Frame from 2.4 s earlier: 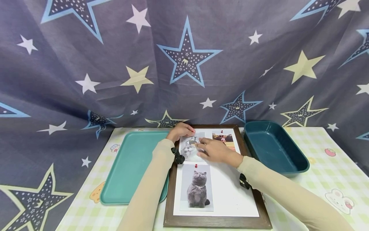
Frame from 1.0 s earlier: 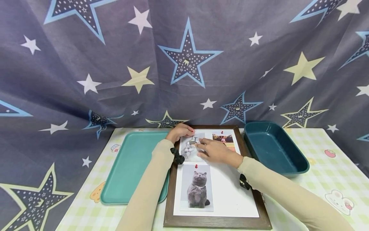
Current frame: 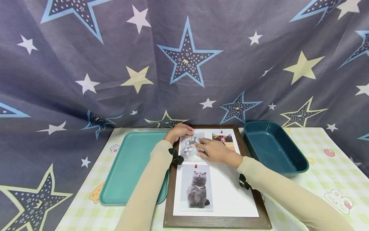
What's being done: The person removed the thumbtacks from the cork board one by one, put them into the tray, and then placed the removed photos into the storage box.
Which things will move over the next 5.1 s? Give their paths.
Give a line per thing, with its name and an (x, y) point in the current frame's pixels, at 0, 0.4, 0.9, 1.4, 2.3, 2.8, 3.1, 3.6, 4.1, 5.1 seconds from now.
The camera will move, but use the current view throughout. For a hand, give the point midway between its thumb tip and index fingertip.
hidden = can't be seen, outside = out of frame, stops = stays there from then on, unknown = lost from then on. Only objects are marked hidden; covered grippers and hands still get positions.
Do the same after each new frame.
red thumbtack: (193, 133) (193, 133) (193, 133) (193, 130) (175, 123) (163, 121) (161, 122) (162, 126) (160, 131) (154, 136)
left hand: (190, 131) (190, 131) (190, 130) (190, 129) (171, 122) (158, 120) (157, 121) (158, 125) (156, 131) (150, 134)

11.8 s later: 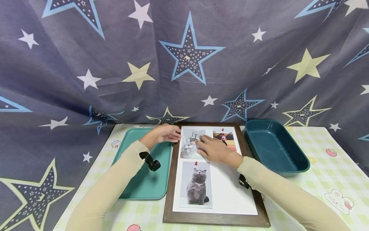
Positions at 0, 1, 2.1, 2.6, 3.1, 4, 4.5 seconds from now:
left hand: (176, 131) (177, 132) (178, 134) stops

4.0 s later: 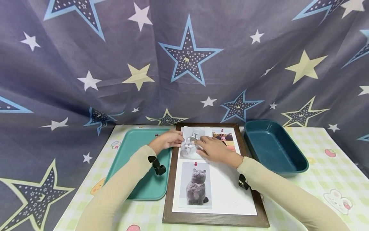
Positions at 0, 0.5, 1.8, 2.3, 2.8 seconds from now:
pale photo of a gray and white cat: (193, 142) (193, 143) (192, 137) (200, 129) (213, 127)
left hand: (181, 137) (179, 136) (179, 129) (186, 123) (196, 122)
right hand: (191, 146) (194, 142) (268, 123) unknown

